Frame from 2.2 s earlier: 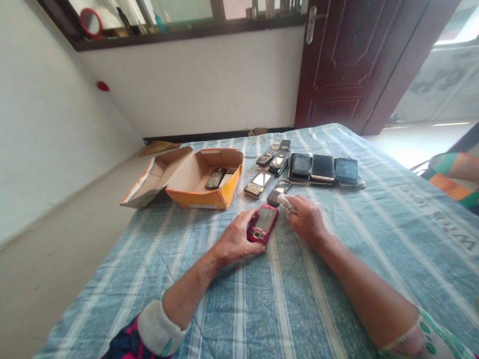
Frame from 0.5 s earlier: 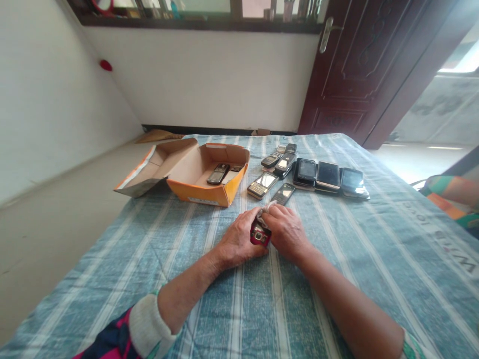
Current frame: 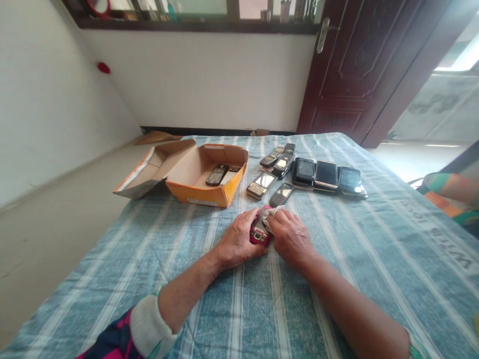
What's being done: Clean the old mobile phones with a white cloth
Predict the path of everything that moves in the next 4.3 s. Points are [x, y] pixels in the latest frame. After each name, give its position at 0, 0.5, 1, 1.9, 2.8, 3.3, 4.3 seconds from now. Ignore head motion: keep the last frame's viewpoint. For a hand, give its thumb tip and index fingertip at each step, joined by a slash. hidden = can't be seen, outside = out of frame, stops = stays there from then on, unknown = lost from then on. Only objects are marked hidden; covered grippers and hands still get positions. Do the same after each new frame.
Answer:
white cloth: [269, 216] [264, 222] [263, 234] [269, 230] [262, 234] [261, 233] [273, 224]
right hand: [271, 225]/[267, 225] [264, 234]/[262, 236] [263, 249]/[255, 241] [269, 242]/[263, 237] [259, 251]/[254, 248] [260, 249]/[255, 247] [278, 230]/[270, 227]

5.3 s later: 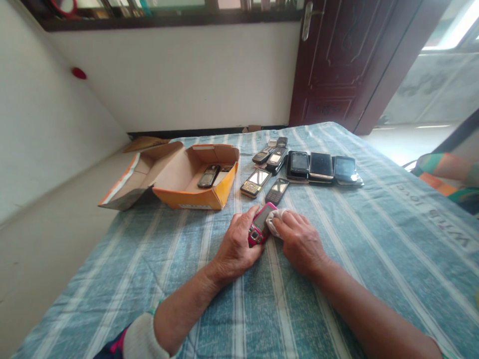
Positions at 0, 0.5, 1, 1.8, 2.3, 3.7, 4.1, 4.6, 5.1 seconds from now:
pink mobile phone: [261, 224] [262, 225] [262, 225] [262, 225] [262, 225] [259, 225] [261, 225] [265, 232] [261, 234]
white cloth: [274, 219] [275, 220] [273, 222] [275, 219] [271, 221] [266, 218] [263, 218] [273, 211] [266, 221]
right hand: [278, 225]/[271, 226] [278, 225]/[272, 226] [274, 229]/[270, 226] [279, 225]/[274, 222] [273, 230]/[269, 227] [268, 228]/[264, 223] [262, 233]/[256, 225] [276, 218]/[272, 213] [267, 230]/[263, 224]

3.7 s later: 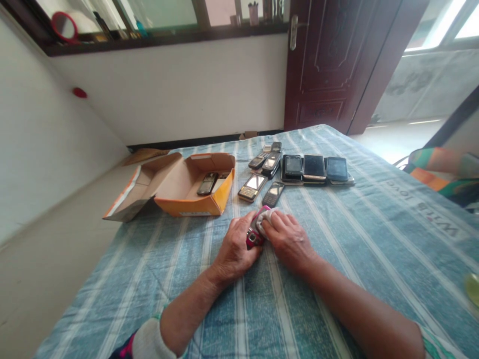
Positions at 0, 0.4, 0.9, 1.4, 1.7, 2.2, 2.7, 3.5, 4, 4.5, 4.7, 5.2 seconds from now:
pink mobile phone: [257, 227] [259, 227] [263, 234] [259, 237] [261, 236] [261, 234] [263, 232] [262, 234] [259, 235] [260, 234] [258, 234] [255, 239]
white cloth: [263, 220] [260, 220] [270, 214] [263, 223] [268, 221] [268, 223] [279, 220] [278, 222] [266, 228] [269, 226] [263, 231] [256, 231]
right hand: [265, 230]/[262, 225] [260, 235]/[254, 228] [273, 220]/[269, 216] [265, 232]/[261, 226] [270, 230]/[266, 225] [271, 231]/[268, 228] [285, 223]/[279, 222] [284, 226]/[277, 224] [272, 236]/[266, 233] [274, 234]/[267, 232] [265, 243]/[260, 242] [258, 238]/[255, 235]

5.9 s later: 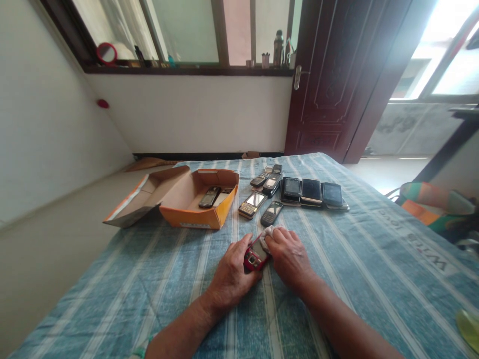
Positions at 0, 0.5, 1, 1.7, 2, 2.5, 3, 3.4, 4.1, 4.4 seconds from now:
pink mobile phone: [257, 253] [252, 255] [255, 253] [260, 251] [258, 252] [257, 251] [257, 252] [258, 251] [263, 263] [262, 264]
white cloth: [266, 237] [257, 246] [261, 245] [273, 242] [265, 243] [262, 247] [263, 244] [268, 244] [271, 243] [264, 249]
left hand: [256, 267]/[253, 235] [255, 267]/[254, 236] [255, 266]/[255, 236] [258, 269]/[256, 236] [259, 265]/[257, 236] [257, 265]/[258, 237] [257, 264]/[256, 238] [259, 263]/[258, 239] [263, 274]/[264, 244] [263, 273]/[263, 243]
right hand: [269, 244]/[266, 246] [260, 253]/[257, 252] [261, 257]/[258, 257] [275, 245]/[272, 248] [269, 250]/[265, 250] [263, 257]/[261, 258] [262, 259]/[260, 258] [268, 254]/[266, 255] [273, 250]/[272, 253] [267, 255]/[265, 256]

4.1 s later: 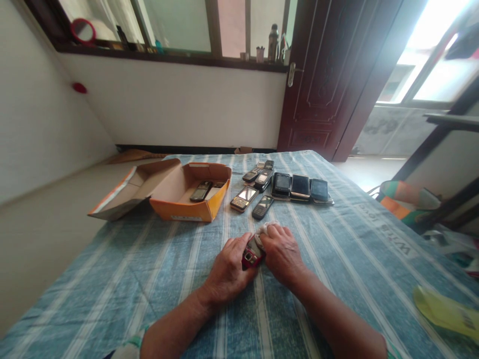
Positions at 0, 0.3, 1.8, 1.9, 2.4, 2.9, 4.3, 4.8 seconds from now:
pink mobile phone: [253, 253] [251, 254] [246, 240] [246, 240] [248, 240] stops
white cloth: [260, 235] [254, 241] [254, 235] [254, 236] [263, 229] [257, 237] [260, 232] [267, 227]
left hand: [253, 263]/[254, 235] [253, 262]/[253, 235] [245, 251]/[247, 232] [245, 251]/[246, 231] [246, 252]/[248, 232] [246, 252]/[246, 233] stops
right hand: [263, 241]/[261, 244] [257, 246]/[255, 247] [258, 244]/[255, 243] [254, 247]/[252, 247] [267, 237]/[262, 234] [254, 250]/[253, 248] [263, 241]/[260, 236] [274, 234]/[269, 227]

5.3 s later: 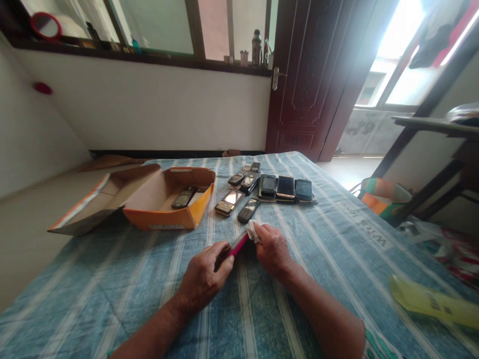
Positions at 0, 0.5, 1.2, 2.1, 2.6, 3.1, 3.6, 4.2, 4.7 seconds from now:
white cloth: [253, 231] [244, 235] [250, 224] [236, 237] [245, 226] [243, 227] [238, 233] [244, 228] [241, 230]
left hand: [231, 255]/[233, 249] [223, 248]/[227, 241] [223, 248]/[230, 243] [223, 247]/[229, 248] [221, 247]/[228, 243] [222, 247]/[228, 246] [223, 248]/[228, 249] [221, 249]/[228, 245] [221, 249]/[228, 250]
right hand: [260, 239]/[251, 232] [248, 244]/[240, 234] [251, 234]/[246, 224] [234, 250]/[229, 238] [252, 235]/[246, 223] [245, 238]/[238, 227] [240, 244]/[230, 231] [245, 238]/[238, 229] [245, 239]/[237, 229]

